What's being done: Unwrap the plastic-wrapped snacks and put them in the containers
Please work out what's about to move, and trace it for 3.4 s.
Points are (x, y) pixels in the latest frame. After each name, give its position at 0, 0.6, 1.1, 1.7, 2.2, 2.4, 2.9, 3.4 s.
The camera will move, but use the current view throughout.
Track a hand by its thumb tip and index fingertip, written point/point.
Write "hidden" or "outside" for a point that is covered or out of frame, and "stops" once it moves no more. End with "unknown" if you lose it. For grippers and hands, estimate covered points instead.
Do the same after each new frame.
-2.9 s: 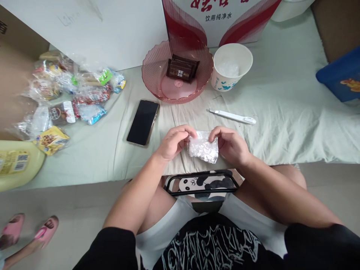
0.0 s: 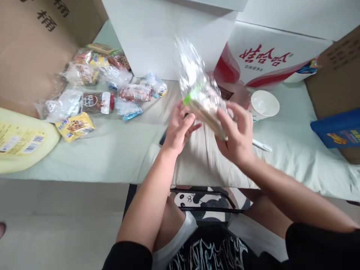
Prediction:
plastic-wrapped snack with green ends: (204, 105) (221, 138) (224, 142) (217, 131) (224, 135) (224, 133) (212, 130) (219, 145)
white utility knife: (259, 144) (259, 144) (259, 144) (254, 139) (244, 145) (240, 147) (252, 139) (260, 139)
left hand: (194, 112)/(188, 104) (229, 137)/(227, 134) (228, 147)/(235, 138) (231, 145)/(214, 118) (234, 147)/(218, 123) (235, 148)/(220, 121) (230, 145)/(208, 118) (211, 134)/(208, 136)
right hand: (215, 130)/(209, 108) (227, 152)/(220, 142) (238, 147)/(242, 132) (249, 142)/(251, 134) (241, 153)/(233, 154) (236, 152)/(229, 154) (251, 142)/(248, 141) (239, 156)/(235, 141)

